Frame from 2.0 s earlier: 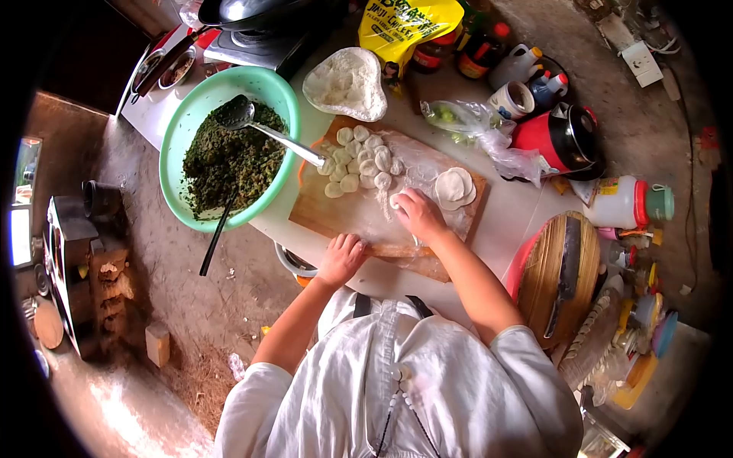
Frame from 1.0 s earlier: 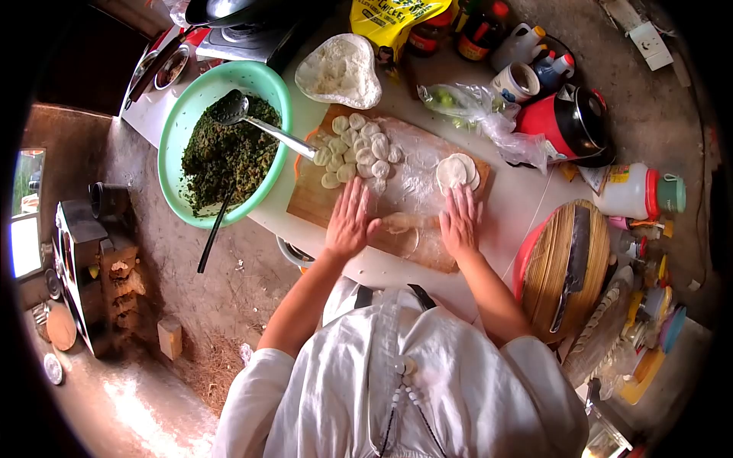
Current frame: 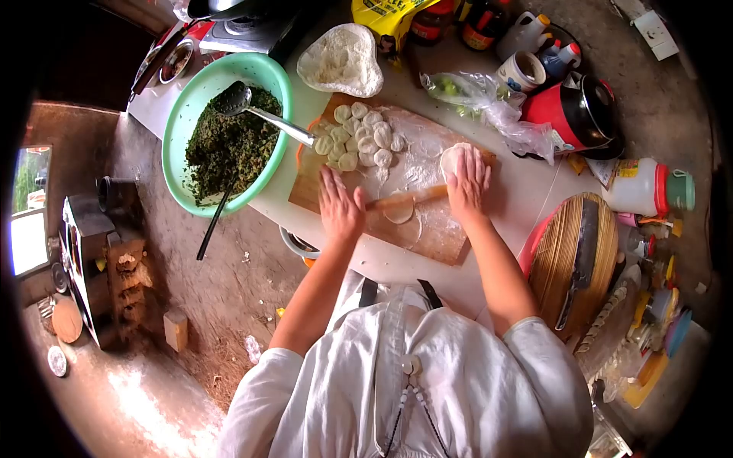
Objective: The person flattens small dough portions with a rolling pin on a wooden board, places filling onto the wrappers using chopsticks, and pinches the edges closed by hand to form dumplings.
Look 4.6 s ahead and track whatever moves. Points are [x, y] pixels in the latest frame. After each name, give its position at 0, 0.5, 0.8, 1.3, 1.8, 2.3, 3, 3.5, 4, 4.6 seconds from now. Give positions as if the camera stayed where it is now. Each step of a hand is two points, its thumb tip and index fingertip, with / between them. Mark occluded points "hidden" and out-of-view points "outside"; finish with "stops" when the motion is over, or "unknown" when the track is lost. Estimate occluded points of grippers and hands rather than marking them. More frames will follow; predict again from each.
wooden rolling pin: [407, 198] [408, 216] [405, 212] [393, 198] [390, 189] [388, 194] [430, 186] [407, 211] [421, 236] [410, 234]
white dough piece: [399, 208] [399, 208] [399, 208] [399, 208] [399, 208] [399, 208] [404, 223] [399, 215] [395, 215] [456, 159]
left hand: [361, 197]/[337, 175] [363, 215]/[338, 194] [356, 201]/[332, 182] [345, 176]/[317, 162] [340, 161]/[313, 145] [341, 168]/[313, 152] [400, 227]/[407, 206] [384, 215]/[370, 185] [384, 241]/[383, 225] [378, 239]/[376, 224]
right hand: [454, 179]/[463, 153] [449, 199]/[458, 173] [450, 197]/[460, 171] [429, 179]/[437, 151] [434, 172]/[443, 147] [422, 181]/[423, 154] [462, 215]/[470, 200] [436, 218]/[431, 199] [406, 217]/[413, 213] [422, 172]/[424, 165]

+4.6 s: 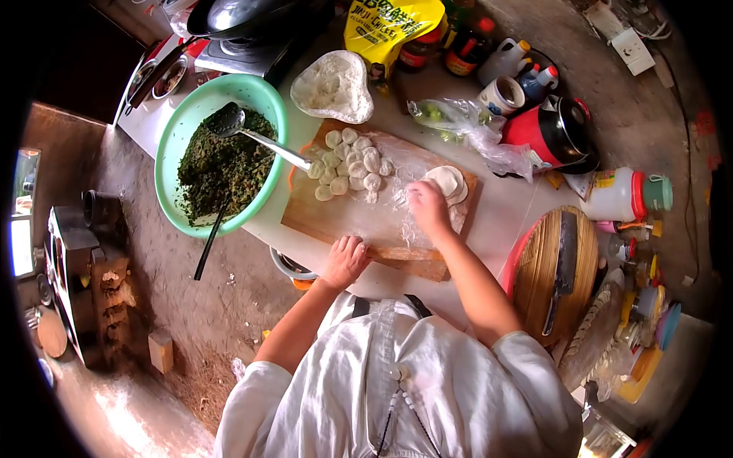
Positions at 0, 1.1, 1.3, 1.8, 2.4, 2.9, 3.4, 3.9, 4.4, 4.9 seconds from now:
wooden rolling pin: [400, 253] [403, 250] [400, 241] [403, 228] [400, 232] [400, 223] [395, 235] [392, 215] [398, 238] [397, 245]
left hand: [369, 259]/[367, 245] [370, 257]/[367, 243] [374, 241]/[369, 223] [363, 219]/[343, 195] [353, 231]/[329, 211] [348, 211]/[322, 192] [342, 230]/[320, 212] [338, 191]/[314, 173] [349, 225]/[327, 203] [359, 247]/[348, 221]
right hand: [410, 194]/[411, 188] [427, 242]/[435, 247] [428, 236]/[435, 227] [440, 210]/[462, 188] [441, 204]/[459, 182] [445, 202]/[461, 183] [440, 216]/[457, 194] [444, 208]/[462, 188] [446, 233]/[462, 211] [436, 229]/[438, 211]

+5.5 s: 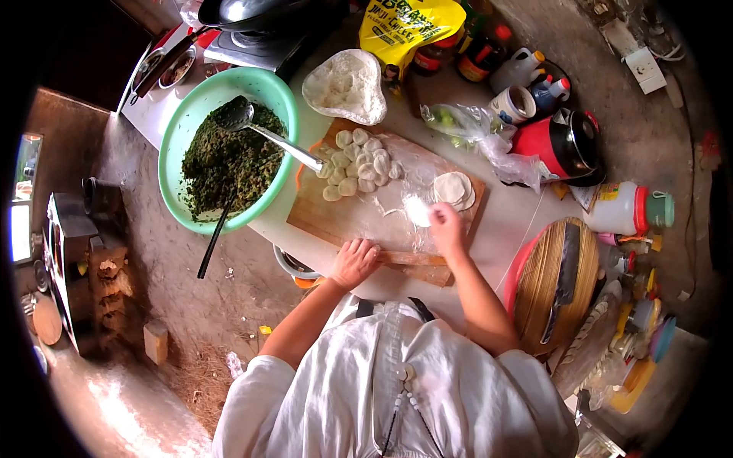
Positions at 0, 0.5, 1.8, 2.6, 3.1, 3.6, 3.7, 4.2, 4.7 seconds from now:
wooden rolling pin: [403, 259] [395, 256] [405, 246] [400, 250] [396, 239] [395, 253] [386, 236] [396, 245] [394, 257]
white dough piece: [417, 211] [453, 191] stops
white dough piece: [395, 171] [393, 170] [391, 246] stops
left hand: [378, 263]/[377, 248] [371, 263]/[369, 247] [376, 252]/[364, 221] [363, 252]/[343, 229] [359, 243]/[336, 221] [356, 256]/[335, 234] [344, 227]/[318, 207] [357, 251]/[332, 228] [366, 269]/[349, 239]
right hand: [431, 213]/[431, 211] [400, 187]/[392, 172] [435, 236]/[446, 209] [436, 235]/[448, 211] [435, 227]/[448, 204] [429, 241]/[442, 216] [423, 215]/[436, 190] [432, 243]/[445, 217] [428, 246]/[433, 226]

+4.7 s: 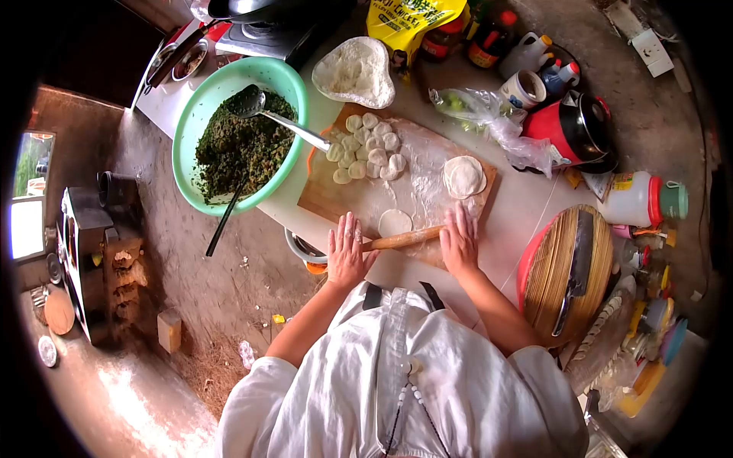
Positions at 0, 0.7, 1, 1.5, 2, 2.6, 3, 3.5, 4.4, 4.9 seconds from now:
wooden rolling pin: [403, 239] [408, 237] [411, 236] [410, 239] [414, 252] [418, 254] [416, 230] [414, 218] [408, 237] [402, 222]
white dough piece: [395, 226] [392, 218] [463, 162] stops
white dough piece: [397, 163] [397, 163] [397, 163] [411, 197] [404, 208] [398, 227] stops
left hand: [375, 252]/[359, 221] [379, 248]/[374, 234] [377, 246]/[374, 233] [379, 248]/[376, 233] [387, 257]/[386, 242] [388, 258]/[386, 244] [382, 241]/[380, 226] [375, 202]/[358, 178] [365, 236]/[344, 214] [354, 216]/[329, 198]
right hand: [438, 230]/[443, 209] [412, 208]/[415, 206] [430, 173]/[432, 165] [421, 198]/[419, 194] [412, 217]/[407, 207] [395, 220]/[396, 225] [446, 221]/[447, 216] [450, 207]/[458, 183] [448, 226]/[459, 200] [444, 208]/[455, 183]

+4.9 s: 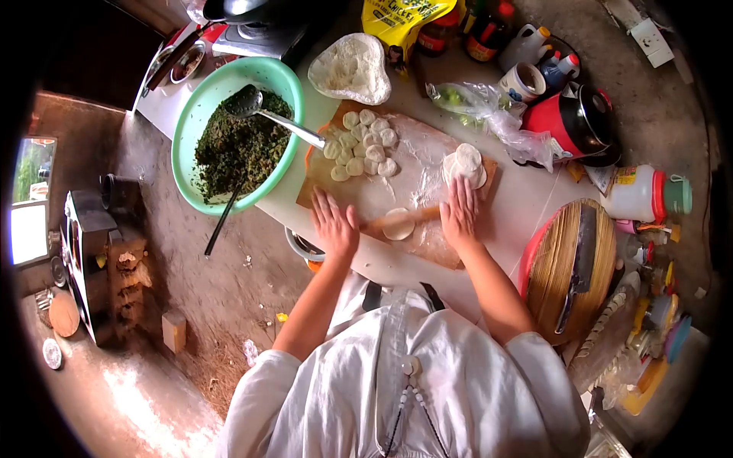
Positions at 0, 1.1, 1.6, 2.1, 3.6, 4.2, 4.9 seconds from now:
wooden rolling pin: [401, 219] [395, 218] [424, 203] [410, 221] [407, 237] [406, 243] [404, 224]
white dough piece: [397, 224] [397, 224] [399, 232] [389, 228] [446, 171] stops
white dough piece: [387, 167] [387, 167] [387, 167] [387, 167] [387, 167] [394, 202] [388, 216]
left hand: [352, 213]/[327, 195] [357, 207]/[339, 182] [400, 234]/[388, 218] [365, 224]/[354, 209] [371, 241]/[371, 230] [377, 245]/[375, 235] [374, 225]/[375, 208]
right hand: [443, 204]/[454, 179] [431, 234]/[428, 219] [451, 240]/[458, 225] [448, 245]/[450, 229] [455, 178]/[458, 173] [414, 201]/[410, 197] [434, 217]/[433, 193]

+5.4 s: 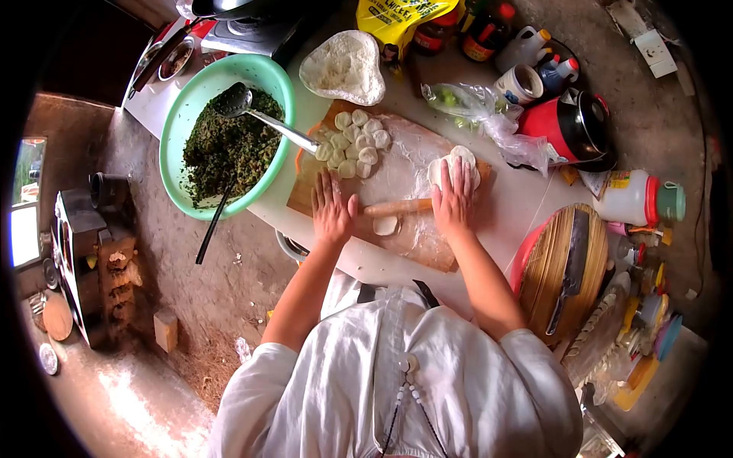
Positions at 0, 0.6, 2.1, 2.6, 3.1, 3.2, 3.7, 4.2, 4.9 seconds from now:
wooden rolling pin: [395, 207] [395, 228] [383, 230] [427, 196] [397, 219] [400, 223] [395, 225] [392, 220] [418, 222]
white dough piece: [385, 222] [385, 222] [385, 222] [400, 229] [389, 231] stops
left hand: [358, 203]/[336, 176] [355, 234]/[334, 210] [348, 213]/[328, 184] [394, 239]/[397, 215] [373, 214]/[358, 183] [377, 217]/[362, 186] [375, 234]/[378, 214] [371, 226]/[369, 210] [377, 239]/[376, 224]
right hand: [436, 189]/[445, 162] [433, 207]/[442, 181] [420, 246]/[419, 225] [452, 232]/[460, 219] [422, 230]/[421, 206] [427, 230]/[426, 206] [399, 218]/[397, 208] [408, 215]/[411, 197] [388, 221]/[388, 214]

